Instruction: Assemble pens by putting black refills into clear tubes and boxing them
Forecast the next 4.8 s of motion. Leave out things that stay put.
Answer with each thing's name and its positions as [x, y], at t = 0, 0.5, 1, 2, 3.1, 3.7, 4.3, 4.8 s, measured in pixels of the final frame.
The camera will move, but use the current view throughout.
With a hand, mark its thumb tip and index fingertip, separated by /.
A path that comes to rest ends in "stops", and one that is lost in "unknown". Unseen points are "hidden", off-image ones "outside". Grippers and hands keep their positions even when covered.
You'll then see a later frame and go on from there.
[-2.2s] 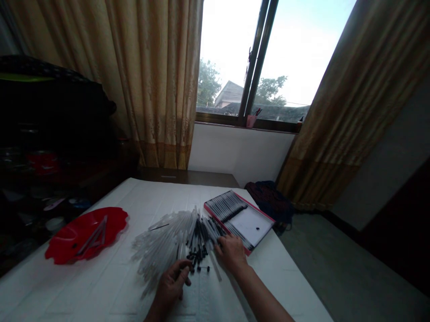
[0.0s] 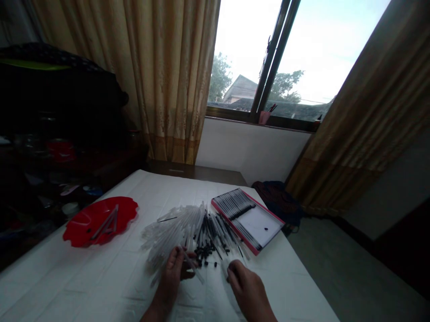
clear pen tube: [192, 266] [188, 256] [187, 258] [200, 261] [210, 271] [211, 275] stops
black ink refill: [220, 257] [216, 267] [212, 277] hidden hidden hidden hidden hidden
small black end plug: hidden hidden hidden [218, 252] [230, 268] [229, 269] hidden hidden
left hand: [185, 248]/[185, 251] [178, 245]/[178, 245] [176, 248]/[177, 248] [189, 272]/[189, 270] [201, 279]/[197, 275] [203, 280]/[198, 280] stops

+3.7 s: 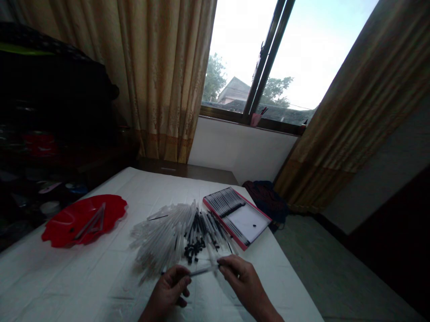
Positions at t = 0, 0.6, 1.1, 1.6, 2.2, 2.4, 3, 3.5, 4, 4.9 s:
left hand: [192, 276]/[187, 276] [194, 279]/[188, 280] [193, 277]/[187, 279] [193, 278]/[187, 280] [193, 277]/[187, 279] [193, 277]/[187, 279] [193, 278]/[187, 279] [194, 278]/[187, 280] [190, 273]/[188, 273] [123, 249]/[125, 248]
right hand: [220, 267]/[215, 265] [221, 261]/[224, 288] [220, 265]/[221, 279] [223, 270]/[221, 271] [223, 262]/[221, 277] [221, 269]/[221, 272] [222, 261]/[225, 282] [221, 266]/[220, 279] [209, 274]/[203, 272] [210, 273]/[207, 271]

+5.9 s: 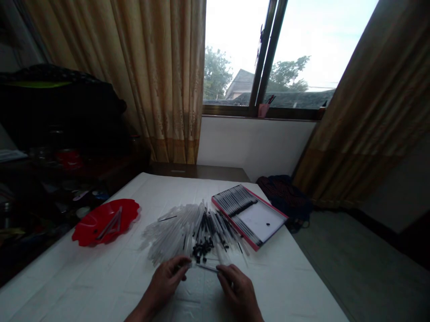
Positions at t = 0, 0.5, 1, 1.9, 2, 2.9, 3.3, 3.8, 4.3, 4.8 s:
clear pen tube: [211, 269] [207, 270] [207, 274] [230, 244] [248, 224] [247, 225] stops
left hand: [189, 267]/[191, 264] [190, 268]/[194, 265] [197, 275]/[201, 277] [195, 262]/[193, 253] [192, 260]/[192, 253] [188, 258]/[190, 254] stops
right hand: [220, 274]/[215, 269] [218, 276]/[213, 272] [219, 277]/[214, 277] [242, 250]/[238, 247] [257, 232]/[255, 229] [256, 228]/[252, 230] [245, 227]/[243, 226] [213, 243]/[215, 238] [219, 239]/[219, 241] [240, 241]/[238, 238]

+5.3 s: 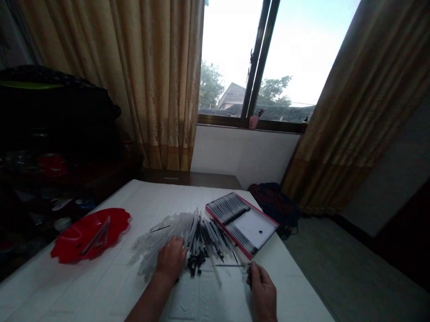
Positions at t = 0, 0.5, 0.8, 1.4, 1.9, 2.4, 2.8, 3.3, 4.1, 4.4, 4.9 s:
black ink refill: [232, 265] [233, 261] [224, 265] [214, 266] [201, 262] hidden hidden hidden hidden hidden hidden
clear pen tube: hidden [183, 243] [183, 250] [180, 254] [187, 261] [158, 274] [159, 278] [163, 280] stops
left hand: [186, 249]/[187, 249] [191, 237]/[186, 242] [180, 242]/[182, 246] [179, 247]/[178, 251] [182, 257]/[180, 260] [150, 279]/[155, 269] [158, 280]/[159, 274] [160, 279]/[161, 276] stops
right hand: [252, 262]/[247, 268] [250, 263]/[246, 264] [245, 269]/[240, 268] [235, 269]/[230, 268] [218, 265]/[214, 261] [184, 284]/[176, 287] [186, 281]/[181, 283] [182, 285]/[182, 280] [185, 287]/[180, 285] [186, 283]/[181, 283] [183, 285]/[180, 286]

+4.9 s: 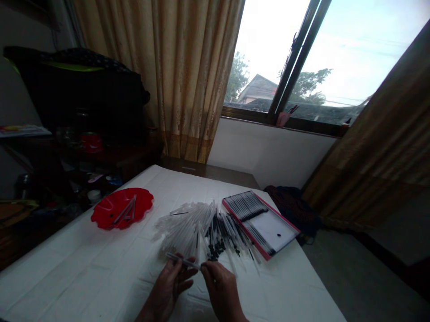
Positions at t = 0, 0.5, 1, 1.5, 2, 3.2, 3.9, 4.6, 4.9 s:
clear pen tube: [183, 261] [185, 263] [186, 263] [187, 263] [187, 263] [188, 264] [188, 265] [204, 266] [220, 257]
left hand: [183, 257]/[182, 256] [185, 257]/[184, 257] [186, 258]/[185, 258] [186, 258]/[185, 258] [186, 258]/[186, 259] [187, 258]/[186, 259] [188, 260]/[186, 260] [198, 271]/[196, 264] [155, 242]/[160, 240]
right hand: [203, 268]/[199, 268] [205, 268]/[202, 275] [206, 274]/[203, 277] [206, 276]/[205, 273] [207, 274]/[204, 278] [207, 276]/[205, 274] [207, 279]/[206, 279] [208, 274]/[202, 267] [224, 266]/[220, 257]

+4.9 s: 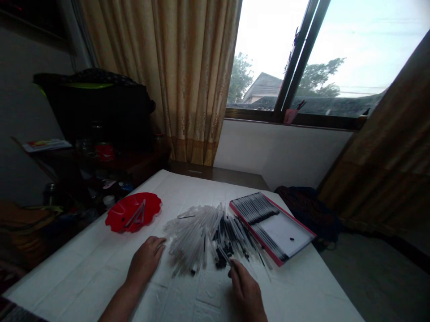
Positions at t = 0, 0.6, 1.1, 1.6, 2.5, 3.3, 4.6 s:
clear pen tube: [228, 261] [223, 267] [222, 269] [219, 267] [216, 273] [217, 273] [270, 230]
clear pen cap: hidden [168, 238] [194, 251] [207, 254] hidden hidden hidden
left hand: [163, 245]/[168, 243] [167, 242]/[169, 240] [197, 251]/[193, 247] [207, 249]/[202, 250] [211, 260]/[207, 264] [213, 260]/[210, 265] [207, 261]/[206, 260]
right hand: [232, 271]/[228, 261] [229, 276]/[224, 269] [228, 279]/[222, 272] [228, 280]/[222, 274] [223, 280]/[221, 284] [223, 278]/[221, 286] [277, 234]/[274, 234]

